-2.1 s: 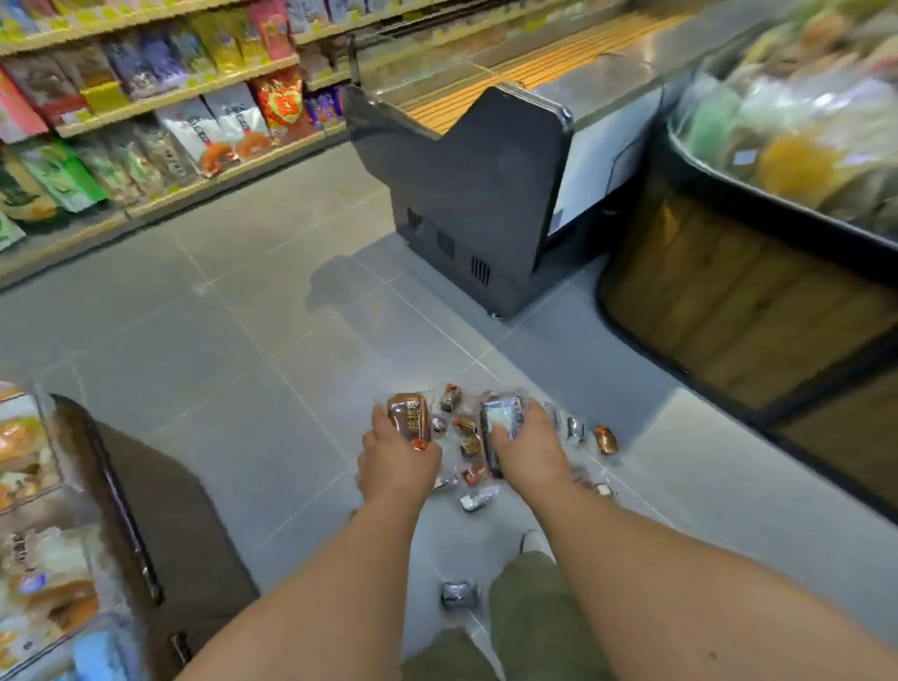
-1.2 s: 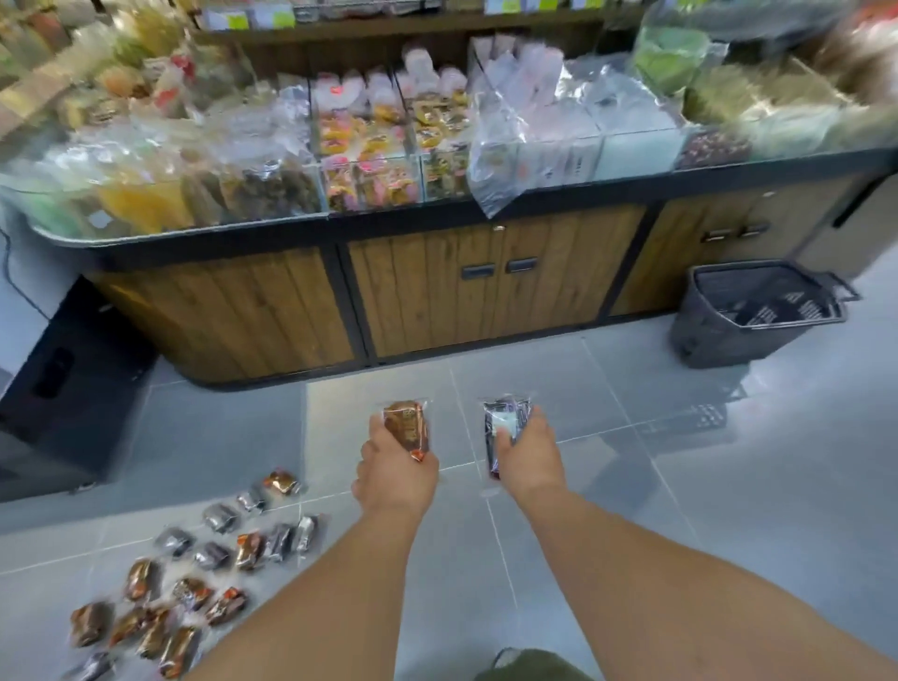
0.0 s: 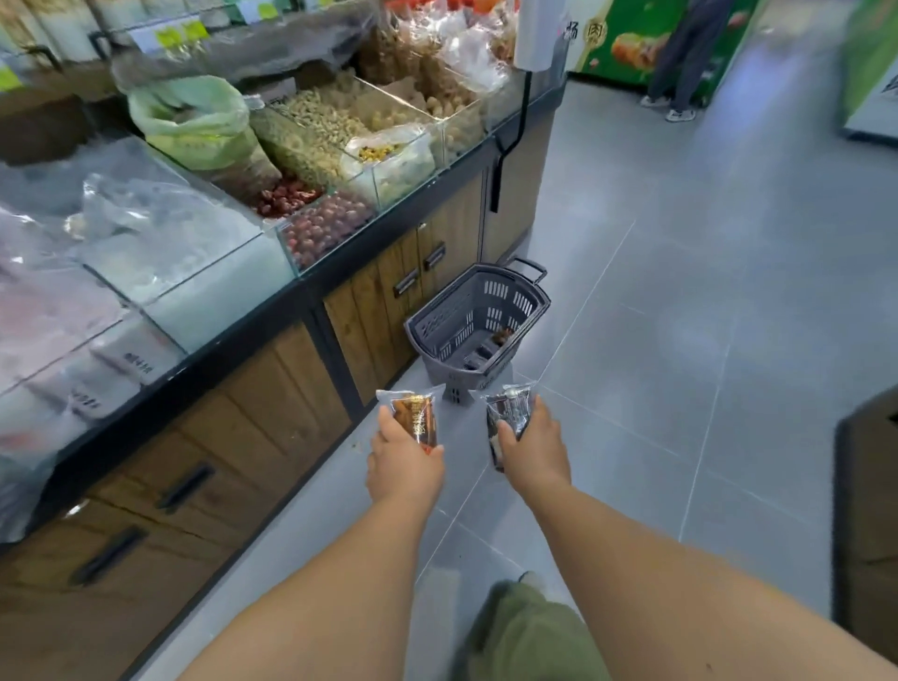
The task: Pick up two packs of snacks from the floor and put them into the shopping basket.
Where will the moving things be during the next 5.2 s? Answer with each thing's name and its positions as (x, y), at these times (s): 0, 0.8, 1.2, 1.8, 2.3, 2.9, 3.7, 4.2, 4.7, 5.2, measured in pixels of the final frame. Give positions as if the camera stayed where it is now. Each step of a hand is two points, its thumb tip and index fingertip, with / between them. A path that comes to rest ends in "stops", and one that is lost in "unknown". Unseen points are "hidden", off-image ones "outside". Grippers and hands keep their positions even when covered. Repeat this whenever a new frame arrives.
orange-brown snack pack: (413, 417) (445, 258) (443, 261) (444, 301) (454, 348) (457, 366) (461, 371) (461, 371) (461, 371) hidden
dark purple snack pack: (509, 416) (498, 239) (486, 235) (470, 275) (473, 332) (471, 351) (478, 334) (478, 334) hidden hidden
left hand: (438, 444)/(379, 405) (461, 271)/(420, 262) (460, 268)/(431, 271) (460, 304)/(436, 310) (468, 352)/(450, 359) (469, 365)/(459, 377) (435, 238)/(434, 250) (452, 208)/(458, 213) (414, 280)/(423, 285) (348, 516)/(354, 523)
right hand: (503, 417)/(537, 391) (494, 250)/(508, 241) (485, 242)/(497, 234) (469, 280)/(475, 276) (470, 337)/(475, 332) (483, 353)/(476, 345) (460, 223)/(456, 226) (461, 195)/(456, 199) (426, 248)/(415, 250) (357, 455)/(339, 453)

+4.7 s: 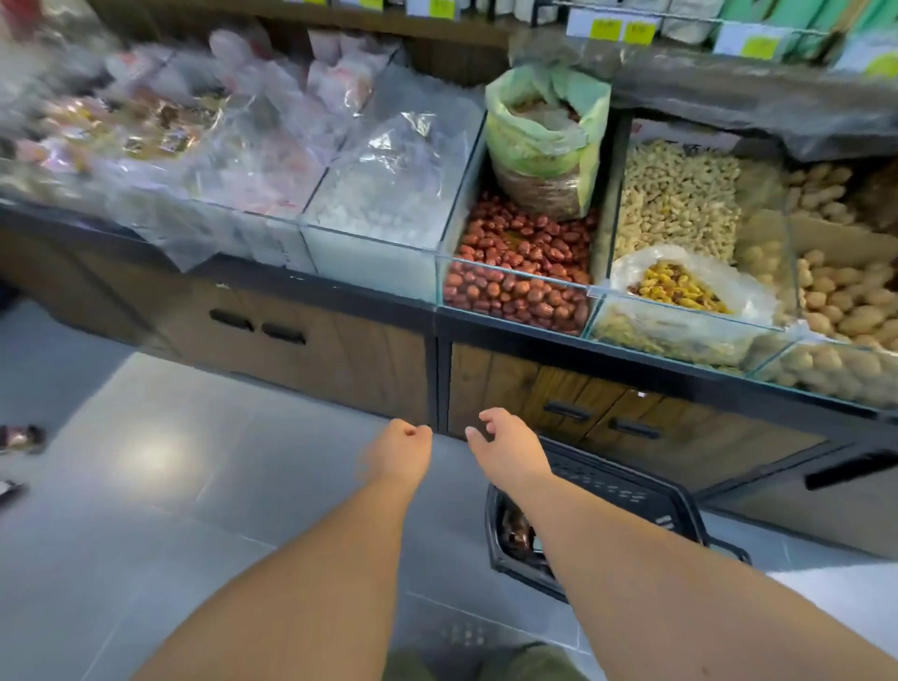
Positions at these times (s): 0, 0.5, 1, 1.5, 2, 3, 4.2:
left hand: (417, 429)/(420, 443) (70, 487)/(87, 494) outside outside outside outside outside
right hand: (469, 423)/(481, 408) (147, 467)/(174, 447) outside outside outside outside outside

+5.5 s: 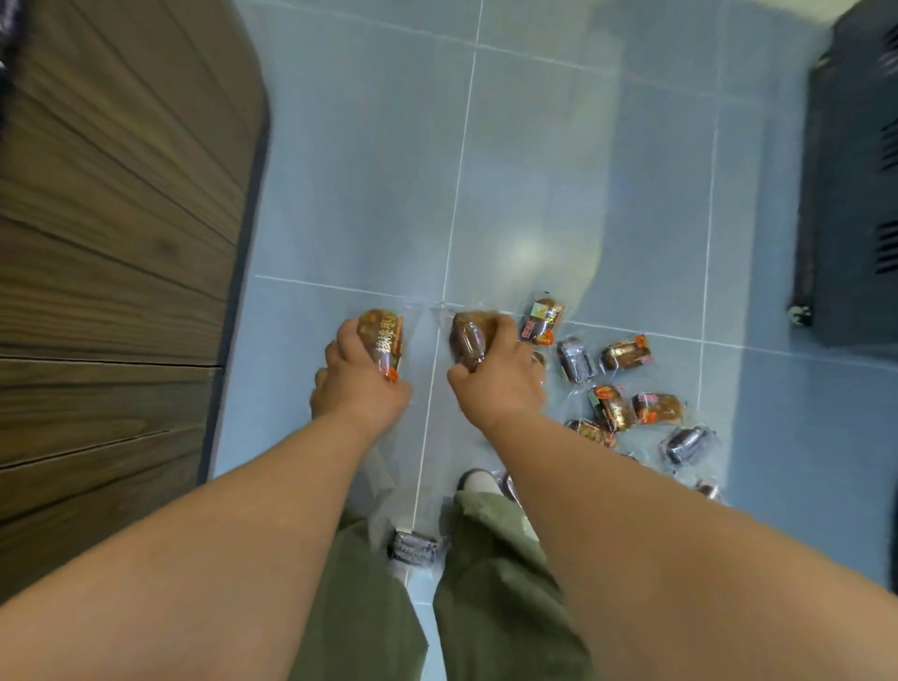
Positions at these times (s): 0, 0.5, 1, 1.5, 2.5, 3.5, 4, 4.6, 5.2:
orange-brown snack pack: (382, 341) (355, 153) (249, 480) hidden hidden hidden hidden hidden hidden
brown snack pack: (474, 338) (679, 180) outside hidden hidden hidden hidden hidden hidden

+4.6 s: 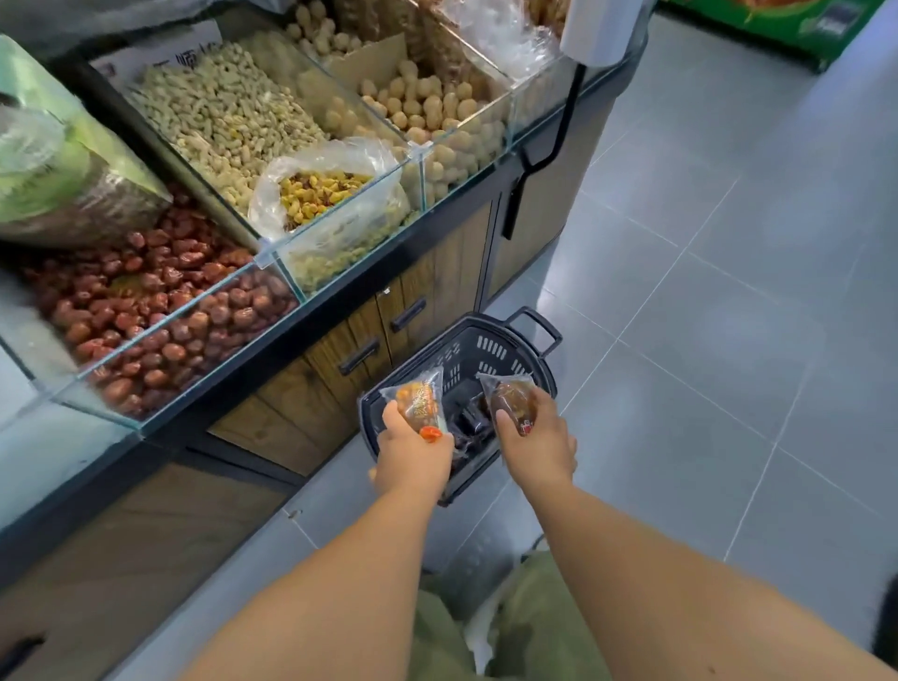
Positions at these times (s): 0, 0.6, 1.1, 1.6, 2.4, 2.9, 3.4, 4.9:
orange-brown snack pack: (418, 406) (451, 338) (450, 382) (464, 401) (478, 410) (478, 410) (478, 410) hidden
brown snack pack: (512, 402) (517, 314) (487, 352) (485, 387) (481, 369) (495, 385) (495, 385) hidden
left hand: (439, 432)/(388, 404) (475, 353)/(427, 351) (469, 395)/(441, 398) (480, 409)/(459, 412) (461, 377)/(460, 383) (449, 292)/(451, 302) (450, 301)/(457, 319) outside
right hand: (504, 407)/(529, 382) (512, 330)/(520, 310) (486, 364)/(496, 359) (483, 397)/(497, 391) (489, 371)/(487, 378) (487, 282)/(486, 288) (490, 276)/(496, 285) outside

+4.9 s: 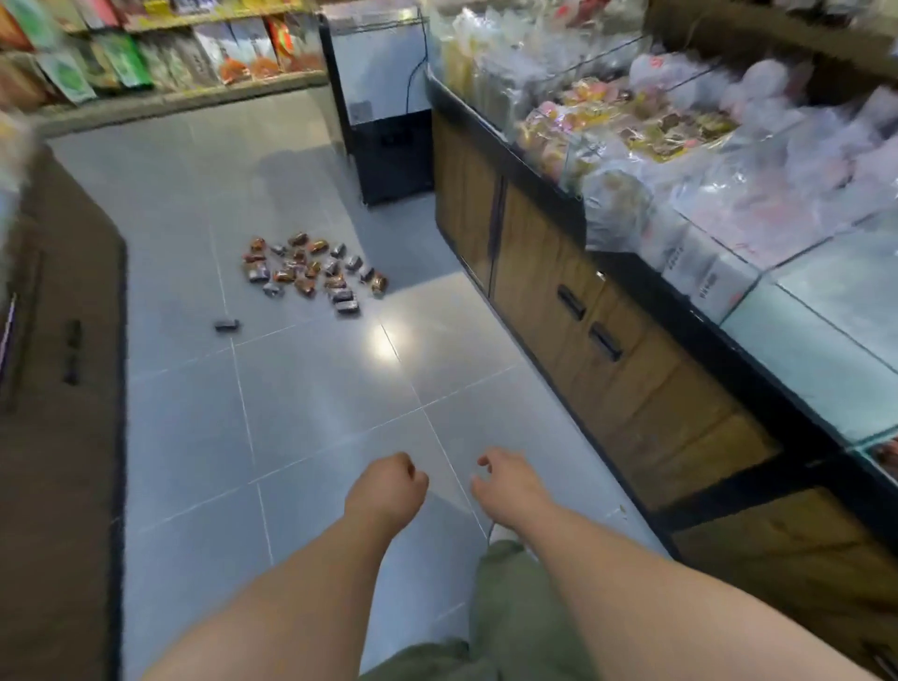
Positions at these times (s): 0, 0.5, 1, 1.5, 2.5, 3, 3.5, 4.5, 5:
dark purple snack pack: (226, 326) (226, 326) (226, 326) (226, 326) (226, 326) (226, 326) (229, 324) (232, 312) (184, 230)
dark purple snack pack: (272, 291) (272, 291) (272, 291) (272, 291) (272, 291) (272, 291) (272, 288) (258, 287) (222, 204)
left hand: (413, 466)/(410, 478) (392, 349)/(394, 357) (282, 298)/(284, 306) (201, 246)/(201, 258) (148, 186)/(145, 198) (187, 231)/(182, 243) (222, 290)/(210, 299) (220, 283)/(206, 289) (172, 191)/(156, 200)
right hand: (471, 475)/(481, 459) (428, 333)/(429, 323) (327, 281)/(334, 279) (245, 225)/(253, 227) (184, 166)/(196, 171) (216, 208)/(224, 212) (248, 266)/(254, 265) (239, 265)/(236, 260) (190, 174)/(198, 167)

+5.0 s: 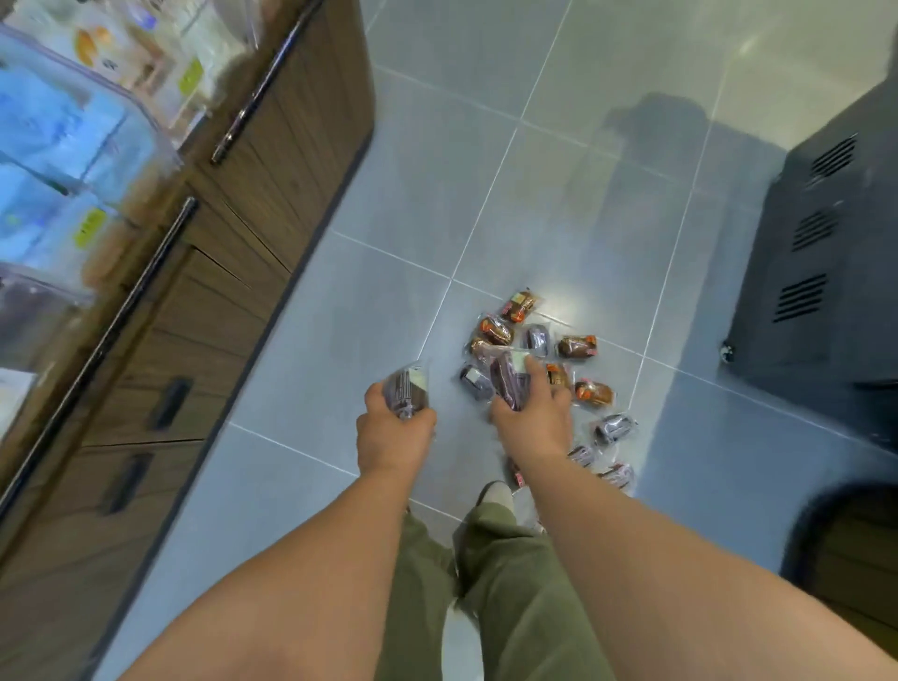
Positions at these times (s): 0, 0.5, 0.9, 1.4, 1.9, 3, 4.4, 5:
dark purple snack pack: (407, 390) (445, 373) (504, 348) (653, 574) outside outside hidden outside
dark purple snack pack: (511, 378) (613, 387) (631, 469) outside outside outside hidden outside
left hand: (427, 414)/(388, 383) (492, 434)/(438, 385) (546, 448)/(497, 351) outside/(706, 640) outside unknown
right hand: (497, 394)/(529, 355) (638, 428)/(690, 380) (654, 538)/(738, 516) outside outside unknown

